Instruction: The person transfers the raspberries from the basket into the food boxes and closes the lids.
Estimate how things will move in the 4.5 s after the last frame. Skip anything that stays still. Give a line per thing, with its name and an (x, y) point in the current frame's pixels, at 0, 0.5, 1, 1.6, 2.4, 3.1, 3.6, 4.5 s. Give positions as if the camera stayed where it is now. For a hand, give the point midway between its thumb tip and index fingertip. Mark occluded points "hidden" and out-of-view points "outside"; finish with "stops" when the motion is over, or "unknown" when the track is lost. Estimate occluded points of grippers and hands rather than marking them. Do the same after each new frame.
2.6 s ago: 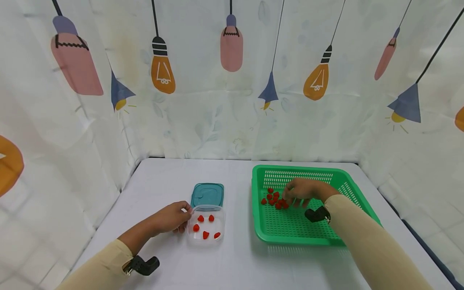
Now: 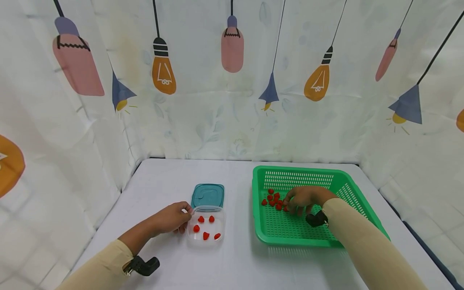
red raspberry: (286, 209) (285, 214) (281, 219) (280, 219) (279, 217) (276, 200) (271, 191) (264, 185)
right hand: (281, 209) (283, 211) (280, 216) (275, 218) (275, 219) (272, 204) (265, 193) (256, 188)

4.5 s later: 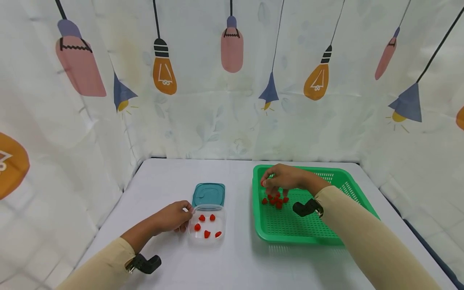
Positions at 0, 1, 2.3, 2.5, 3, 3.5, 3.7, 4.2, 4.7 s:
red raspberry: (264, 184) (246, 185) (224, 190) (222, 194) (219, 221) stops
right hand: (256, 186) (241, 188) (216, 195) (214, 198) (214, 199) (231, 191) (237, 190) (254, 190) (268, 193)

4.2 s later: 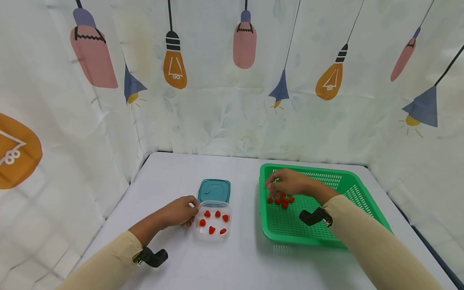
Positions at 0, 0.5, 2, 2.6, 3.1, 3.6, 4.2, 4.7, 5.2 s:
red raspberry: (291, 200) (291, 200) (291, 200) (291, 200) (291, 201) (292, 199) (291, 194) (291, 193) (287, 191)
right hand: (261, 189) (276, 192) (284, 196) (284, 198) (285, 201) (285, 201) (286, 197) (284, 195) (280, 191)

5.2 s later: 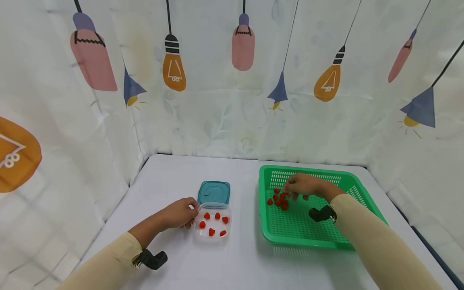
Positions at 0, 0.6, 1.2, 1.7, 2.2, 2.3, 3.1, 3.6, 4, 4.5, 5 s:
red raspberry: (286, 192) (283, 188) (281, 185) (276, 183) (271, 184) (269, 185) (252, 191) (238, 196) (231, 199) (223, 203) (220, 222)
right hand: (279, 192) (276, 187) (274, 184) (269, 182) (263, 182) (261, 182) (243, 190) (229, 195) (221, 199) (212, 203) (220, 199)

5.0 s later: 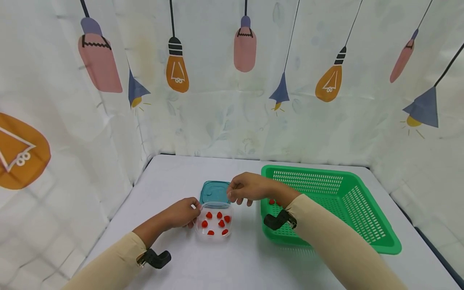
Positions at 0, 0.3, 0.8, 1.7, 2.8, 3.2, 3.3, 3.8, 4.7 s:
red raspberry: (286, 207) (286, 207) (286, 207) (286, 207) (285, 207) (285, 205) (284, 203) (280, 193) (274, 187)
right hand: (222, 198) (234, 193) (252, 188) (279, 193) (278, 207) (280, 208) (280, 207) (275, 195) (267, 186)

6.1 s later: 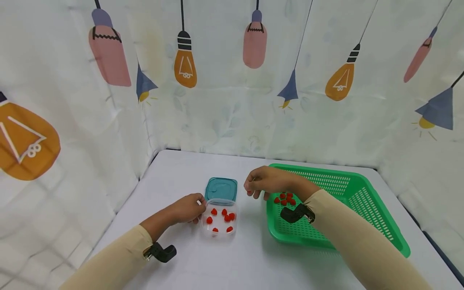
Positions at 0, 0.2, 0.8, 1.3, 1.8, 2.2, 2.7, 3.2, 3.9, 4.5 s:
red raspberry: (249, 193) (243, 194) (233, 201) (217, 217) stops
right hand: (240, 191) (233, 193) (222, 200) (220, 204) (237, 194) (254, 186) (273, 191) (283, 202) (286, 201) (287, 200)

